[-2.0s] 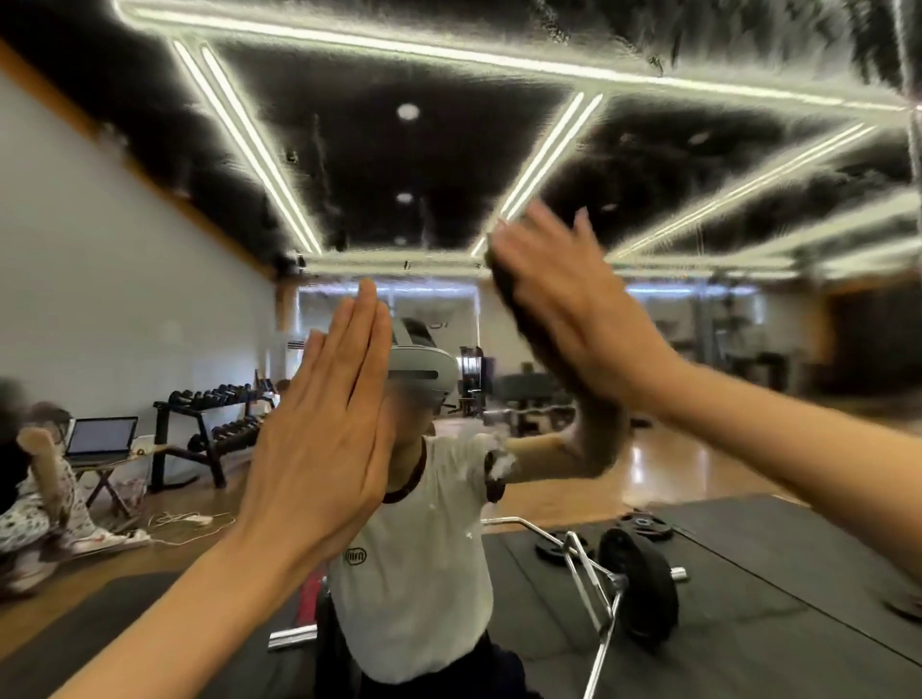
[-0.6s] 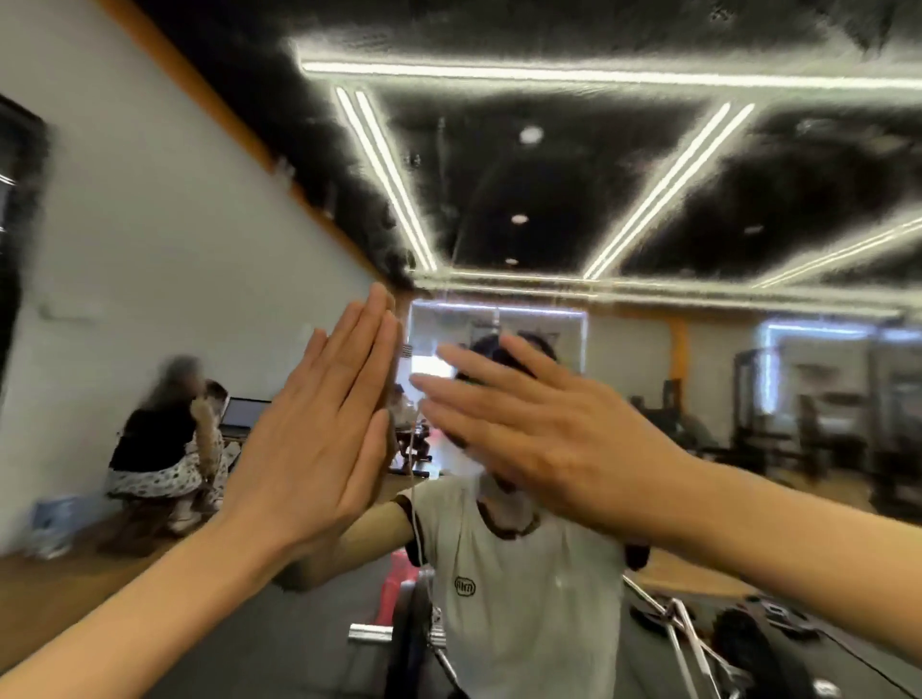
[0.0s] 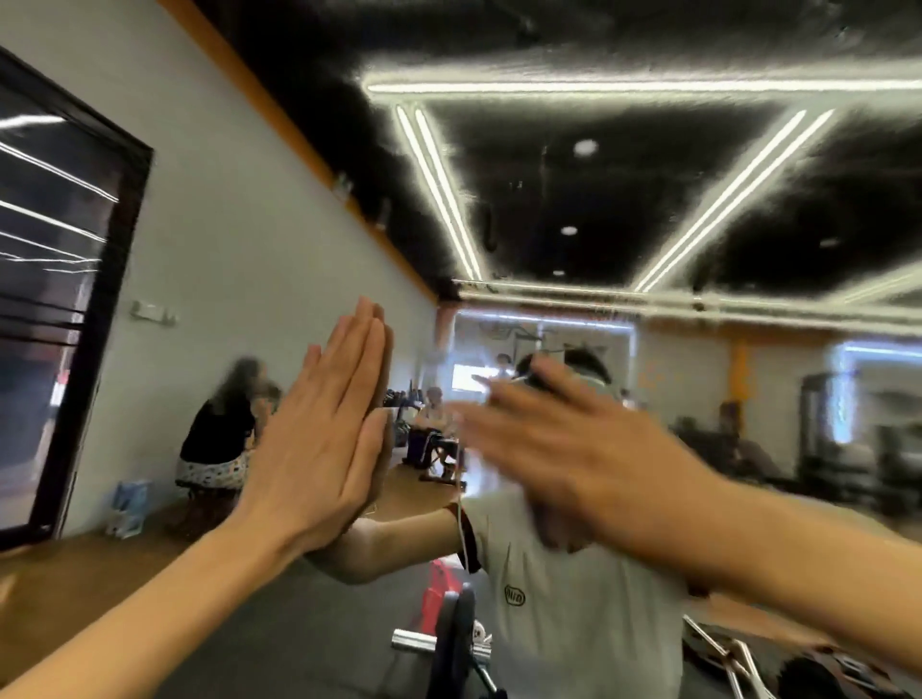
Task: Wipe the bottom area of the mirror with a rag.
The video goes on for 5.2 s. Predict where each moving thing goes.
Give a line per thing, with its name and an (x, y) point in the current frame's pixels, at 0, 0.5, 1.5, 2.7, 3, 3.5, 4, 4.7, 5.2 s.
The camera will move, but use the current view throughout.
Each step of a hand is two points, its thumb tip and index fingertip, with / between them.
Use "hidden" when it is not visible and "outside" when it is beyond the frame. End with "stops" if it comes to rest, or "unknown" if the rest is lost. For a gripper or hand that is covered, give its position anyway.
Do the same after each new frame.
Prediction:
black rag: (555, 404) (514, 384) (403, 368) (332, 214) (514, 287) (408, 304) (253, 322) (381, 268) (245, 379)
left hand: (388, 397)/(380, 315) (388, 401)/(378, 315) (321, 395)/(314, 309) (244, 412)/(241, 329) (244, 413)/(244, 331) (245, 412)/(246, 330) (181, 402)/(170, 324) (180, 403)/(163, 320) (150, 398)/(143, 320)
right hand: (520, 444)/(460, 398) (469, 418)/(429, 362) (378, 384)/(357, 329) (295, 216)/(317, 165) (498, 273)/(522, 216) (399, 310)/(397, 243) (239, 341)/(243, 272) (355, 247)/(387, 193) (231, 413)/(213, 384)

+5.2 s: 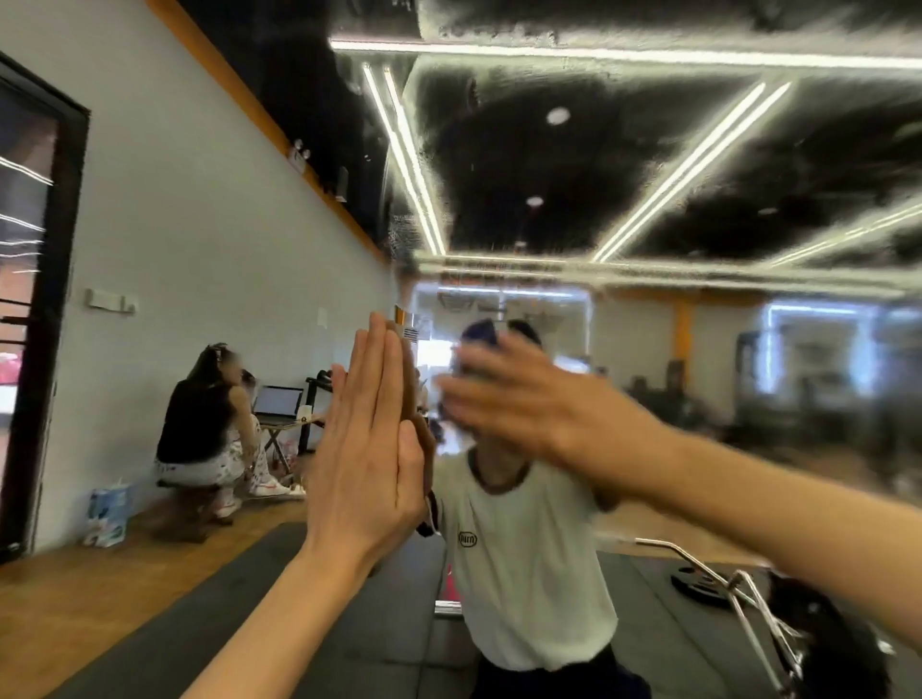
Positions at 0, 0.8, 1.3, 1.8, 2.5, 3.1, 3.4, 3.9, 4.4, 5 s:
black rag: (490, 382) (461, 314) (517, 324) (562, 321) (634, 592) (691, 424) (753, 477) (748, 544) (823, 541) (920, 496)
left hand: (408, 409)/(387, 326) (385, 441)/(367, 360) (405, 445)/(382, 362) (424, 451)/(405, 370) (483, 476)/(471, 395) (489, 482)/(479, 399) (486, 480)/(474, 397) (484, 483)/(472, 398) (574, 505)/(567, 416) (620, 490)/(615, 408)
right hand: (486, 418)/(449, 389) (459, 332)/(425, 285) (491, 353)/(475, 292) (541, 350)/(525, 285) (607, 632)/(576, 564) (646, 425)/(659, 362) (729, 484)/(740, 416) (716, 550)/(727, 481) (793, 554)/(792, 486) (902, 498)/(903, 429)

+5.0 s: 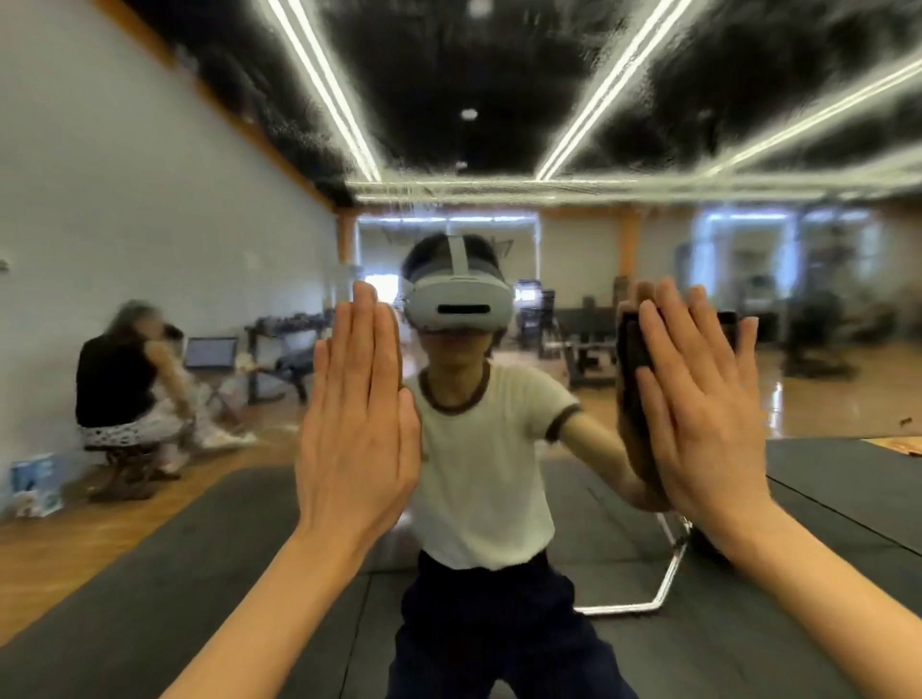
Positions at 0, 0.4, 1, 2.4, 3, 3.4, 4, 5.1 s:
black rag: (666, 353) (561, 285) (696, 277) (695, 355) (727, 362) (735, 365) (746, 388) (665, 247)
left hand: (395, 380)/(368, 295) (399, 381)/(372, 295) (490, 380)/(486, 296) (575, 379)/(578, 297) (593, 372)/(580, 293) (589, 373)/(578, 294) (589, 376)/(578, 294) (584, 371)/(559, 294)
right hand: (651, 357)/(658, 291) (535, 308)/(527, 245) (671, 278)/(677, 214) (665, 365)/(650, 318) (700, 374)/(687, 327) (715, 372)/(701, 327) (715, 391)/(696, 348) (639, 262)/(632, 207)

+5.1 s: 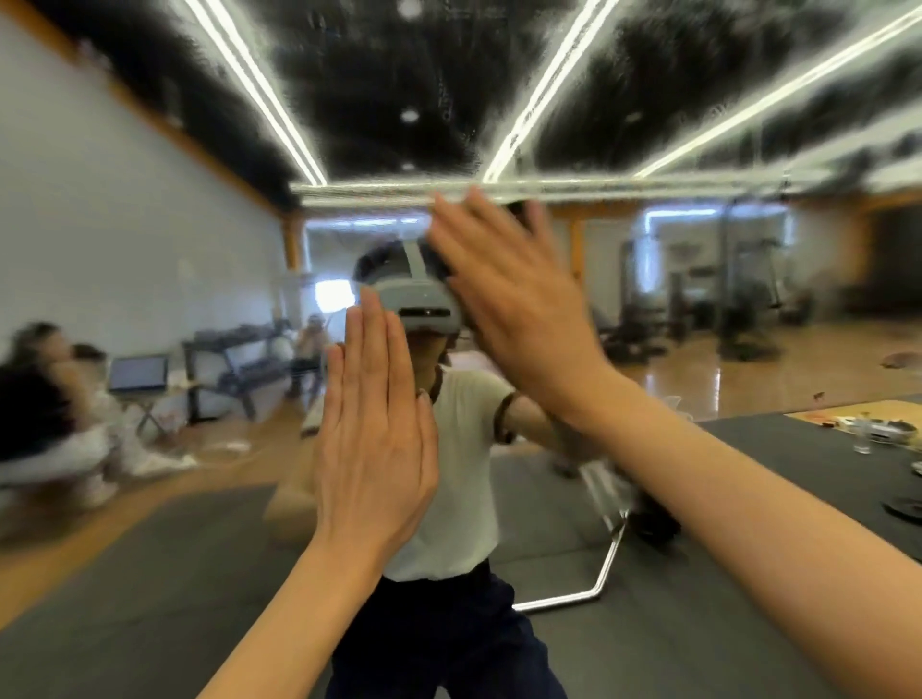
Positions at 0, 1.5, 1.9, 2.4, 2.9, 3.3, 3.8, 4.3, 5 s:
black rag: (487, 252) (564, 365) (696, 300) (818, 257) (826, 319) (690, 376) (633, 400) (732, 381) (901, 301)
left hand: (411, 382)/(376, 304) (500, 358)/(491, 272) (523, 355)/(499, 279) (523, 359)/(504, 279) (518, 359)/(501, 279) (521, 356)/(503, 277) (528, 357)/(510, 276) (678, 381)/(680, 302) (692, 377)/(673, 308)
right hand: (465, 268)/(449, 212) (540, 389)/(533, 334) (666, 304)/(673, 251) (808, 247)/(830, 197) (815, 308)/(823, 258) (670, 394)/(657, 350) (605, 425)/(594, 383) (707, 396)/(699, 346) (888, 288)/(892, 245)

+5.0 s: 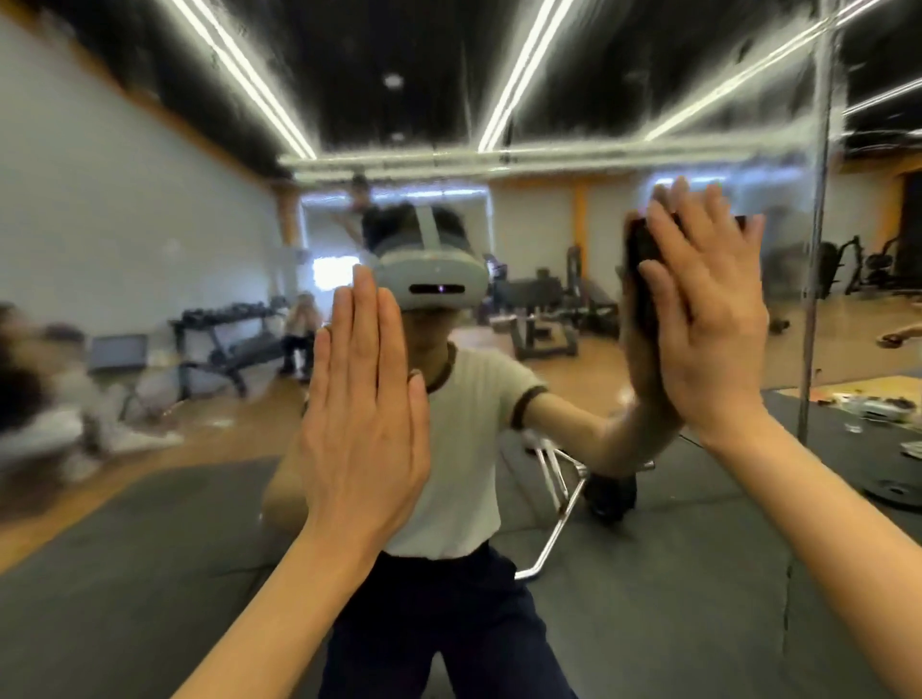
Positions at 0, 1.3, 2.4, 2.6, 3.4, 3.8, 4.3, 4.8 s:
black rag: (674, 271) (625, 348) (762, 458) (759, 427) (690, 437) (674, 283) (606, 279) (542, 316)
left hand: (406, 366)/(371, 282) (523, 375)/(505, 294) (548, 448)/(534, 367) (550, 446)/(530, 366) (512, 462)/(493, 381) (417, 479)/(378, 403) (414, 486)/(387, 405) (322, 513)/(287, 431)
right hand: (658, 254)/(665, 201) (583, 358)/(582, 307) (725, 479)/(718, 431) (721, 440)/(718, 389) (660, 459)/(653, 417) (644, 284)/(644, 231) (575, 283)/(570, 232) (514, 311)/(514, 256)

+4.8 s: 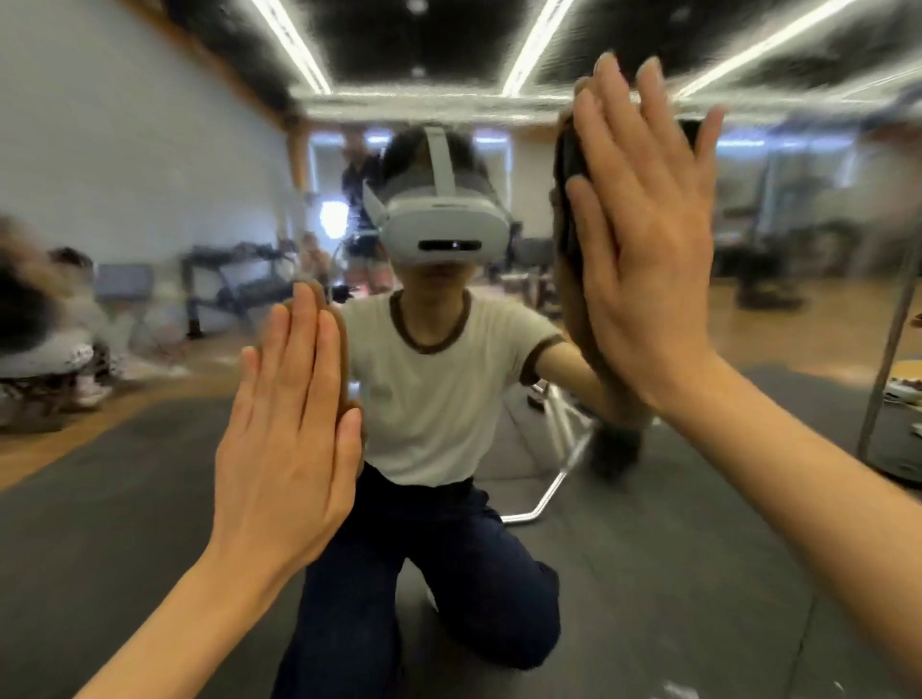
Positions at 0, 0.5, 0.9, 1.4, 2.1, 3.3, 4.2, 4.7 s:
black rag: (617, 180) (521, 157) (474, 317) (393, 374) (301, 146) (114, 339) outside outside
left hand: (346, 394)/(312, 294) (346, 391)/(312, 298) (236, 368)/(192, 263) (224, 352)/(184, 248) (25, 383)/outside outside outside outside
right hand: (585, 171)/(591, 101) (498, 138)/(492, 68) (438, 332)/(407, 274) (375, 381)/(336, 325) (257, 116)/(248, 20) (89, 371)/(49, 301) outside outside

